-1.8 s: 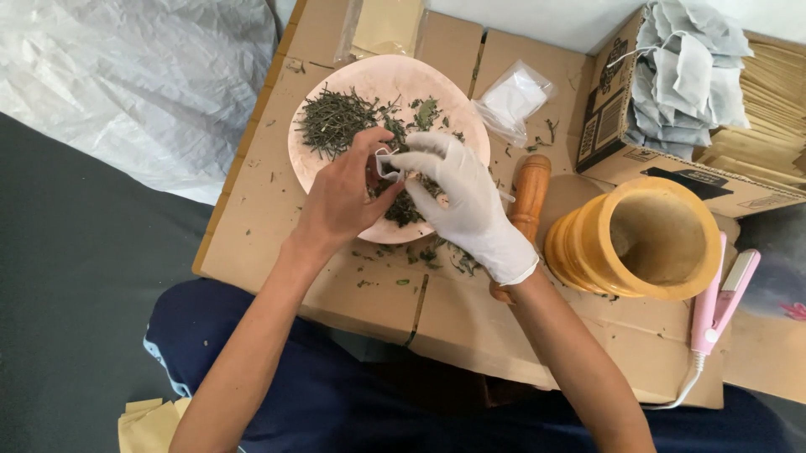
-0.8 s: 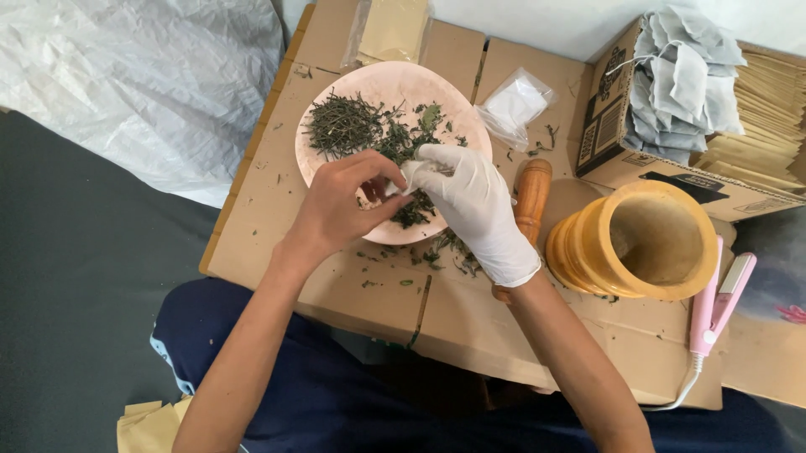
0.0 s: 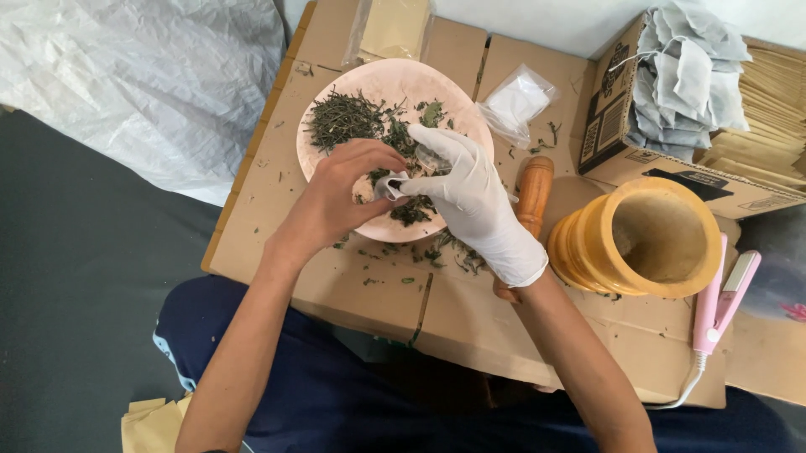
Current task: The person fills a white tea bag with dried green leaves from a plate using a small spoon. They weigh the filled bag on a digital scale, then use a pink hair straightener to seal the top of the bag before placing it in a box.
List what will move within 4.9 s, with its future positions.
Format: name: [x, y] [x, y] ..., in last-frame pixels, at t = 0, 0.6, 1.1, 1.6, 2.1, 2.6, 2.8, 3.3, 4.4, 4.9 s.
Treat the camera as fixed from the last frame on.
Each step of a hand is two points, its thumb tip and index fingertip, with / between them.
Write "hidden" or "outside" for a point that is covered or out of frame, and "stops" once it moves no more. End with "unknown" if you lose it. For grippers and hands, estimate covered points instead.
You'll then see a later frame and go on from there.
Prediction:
white tea bag: [392, 186] [383, 179] [387, 181] [382, 172] [388, 173] [394, 174] [388, 170] [380, 175] [394, 180] [389, 161]
clear plastic spoon: hidden [448, 163] [448, 163] [447, 154] [441, 176] [435, 182] [443, 165] [439, 172] [434, 195] [444, 159]
left hand: [398, 206]/[406, 174] [382, 200]/[382, 168] [381, 202]/[388, 174] [384, 188]/[382, 168] [389, 186]/[386, 168] [403, 193]/[394, 164] [399, 183]/[395, 162] [379, 185]/[383, 163] [389, 190]/[388, 175] [393, 170]/[393, 150]
right hand: [407, 174]/[401, 149] [472, 177]/[482, 158] [481, 181]/[492, 180] [486, 167]/[478, 167] [494, 182]/[477, 179] [475, 180]/[459, 174] [489, 173]/[467, 166] [478, 199]/[464, 190] [462, 186]/[446, 177] [488, 165]/[473, 159]

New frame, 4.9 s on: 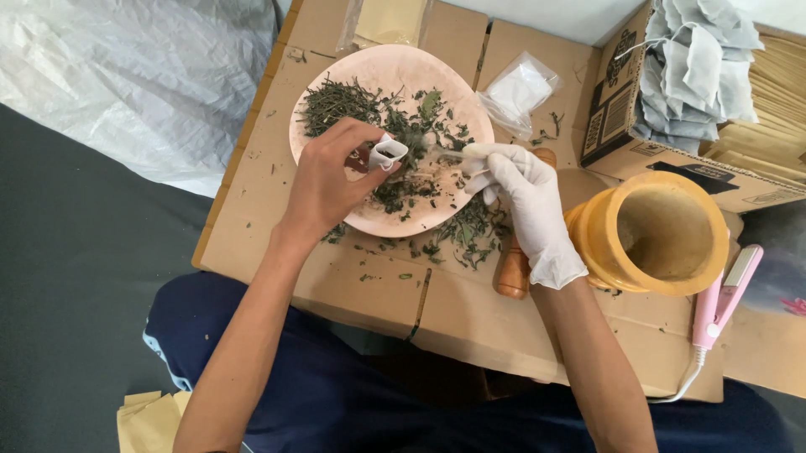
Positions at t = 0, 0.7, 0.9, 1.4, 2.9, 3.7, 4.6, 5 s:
white tea bag: [387, 152] [394, 156] [390, 158] [392, 154] [366, 150] [383, 147] [389, 154] [358, 133]
clear plastic spoon: [443, 151] [444, 135] [436, 139] [436, 140] [441, 169] [423, 189] [422, 151] [419, 206]
left hand: [391, 162]/[391, 141] [404, 171]/[395, 143] [402, 167]/[386, 140] [396, 171]/[385, 143] [374, 172]/[362, 142] [388, 166]/[379, 141] [394, 171]/[382, 143] [366, 151]/[351, 125]
right hand: [489, 157]/[474, 151] [494, 160]/[477, 150] [481, 169]/[463, 161] [480, 168]/[461, 162] [471, 191]/[463, 179] [456, 185]/[438, 181] [470, 176]/[454, 167] [454, 213]/[447, 211]

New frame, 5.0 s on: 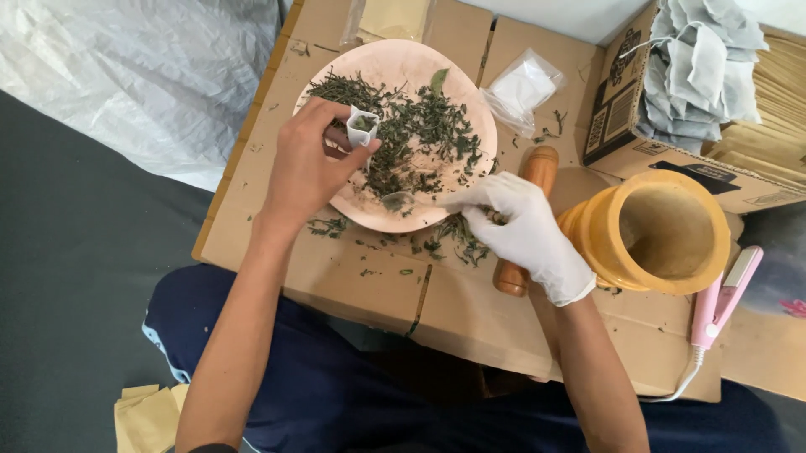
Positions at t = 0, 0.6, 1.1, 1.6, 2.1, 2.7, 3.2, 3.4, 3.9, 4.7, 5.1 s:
white tea bag: [361, 127] [379, 155] [371, 142] [385, 149] [385, 141] [392, 152] [391, 146] [394, 148] [397, 154] [422, 159] [423, 169]
clear plastic spoon: [422, 201] [422, 182] [430, 167] [417, 185] [450, 137] [424, 146] [443, 135] [432, 153] hidden hidden hidden
left hand: [369, 146]/[355, 120] [378, 176]/[372, 154] [374, 161]/[366, 140] [385, 164]/[379, 148] [394, 155]/[380, 133] [396, 164]/[384, 136] [392, 161]/[385, 135] [395, 162]/[391, 132] [407, 172]/[409, 138] [412, 145]/[421, 150] [419, 153]/[423, 161]
right hand: [457, 209]/[450, 207] [454, 196]/[439, 185] [471, 180]/[454, 165] [447, 191]/[430, 181] [491, 164]/[475, 144] [465, 179]/[450, 163] [480, 166]/[463, 150] [464, 179]/[449, 169] [412, 155]/[399, 148] [432, 162]/[434, 145] [426, 183]/[415, 169]

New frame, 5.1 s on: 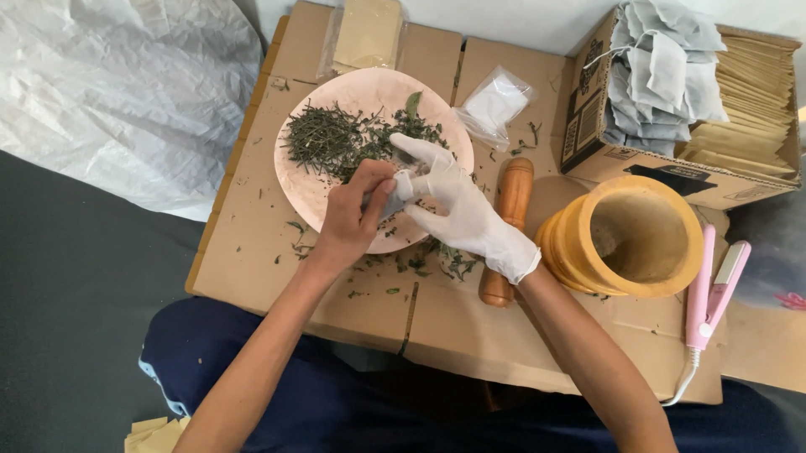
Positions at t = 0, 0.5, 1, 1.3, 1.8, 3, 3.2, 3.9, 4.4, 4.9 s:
left hand: [391, 179]/[396, 186] [392, 186]/[398, 187] [412, 205]/[416, 178] [386, 175]/[401, 167] [386, 171]/[401, 167] [391, 183]/[409, 192] [397, 182]/[409, 213] [401, 195]/[402, 196] [411, 205]/[408, 192] [412, 206]/[406, 189]
right hand: [400, 206]/[388, 194] [420, 206]/[395, 194] [407, 190]/[402, 181] [420, 173]/[408, 152] [405, 185]/[403, 183] [397, 191]/[382, 208] [395, 197]/[390, 219] [409, 193]/[415, 173] [421, 177]/[422, 163] [418, 174]/[421, 159]

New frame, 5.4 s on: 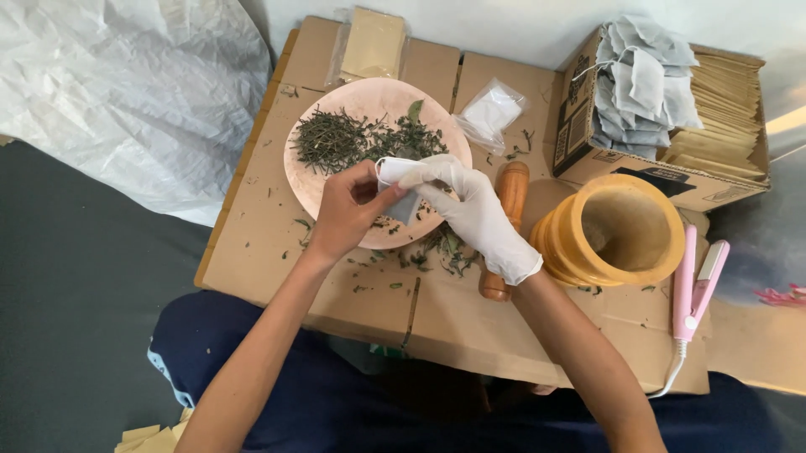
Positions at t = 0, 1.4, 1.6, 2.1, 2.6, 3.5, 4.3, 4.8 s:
white tea bag: [401, 186] outside [758, 188] [756, 192] [739, 182] [790, 213] [782, 201] [739, 202]
yellow wooden mortar: [611, 233] [611, 233] [611, 233] [609, 235] [585, 220] stops
left hand: [411, 186]/[402, 186] [800, 280]/[788, 209] [753, 278]/[757, 218] [697, 273]/[669, 198] [637, 240]/[589, 163] [689, 223]/[694, 184] [700, 220]/[696, 185] [692, 220]/[688, 194]
right hand: [408, 180]/[403, 171] outside [759, 239]/[744, 189] [716, 226]/[732, 193] [717, 217]/[712, 174] [776, 251]/[751, 218] outside/[772, 207] [775, 224]/[744, 212]

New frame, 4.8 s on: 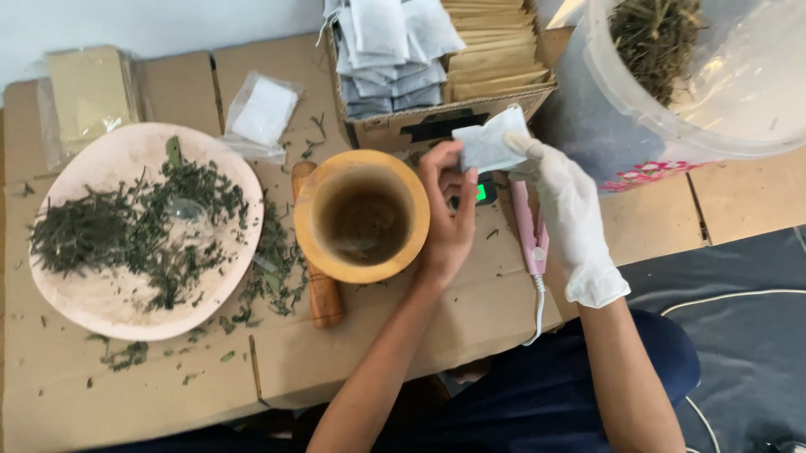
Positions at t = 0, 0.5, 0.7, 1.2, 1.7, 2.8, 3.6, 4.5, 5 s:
white tea bag: [491, 141] [489, 145] [483, 146] [477, 150] [485, 158] [485, 158] [485, 158] [479, 156] [514, 181]
left hand: [470, 171]/[459, 142] [460, 178]/[469, 146] [459, 183]/[469, 150] [460, 189]/[462, 154] [458, 196]/[455, 159] [459, 195]/[458, 159] [460, 194]/[459, 159] [482, 191]/[473, 157] [517, 199]/[505, 180]
right hand: [542, 148]/[520, 139] [510, 173]/[498, 148] [508, 176]/[491, 149] [502, 180]/[486, 154] [527, 163]/[530, 116] [523, 162]/[524, 118] [525, 168]/[521, 120] [512, 165]/[501, 163] [540, 161]/[542, 131]

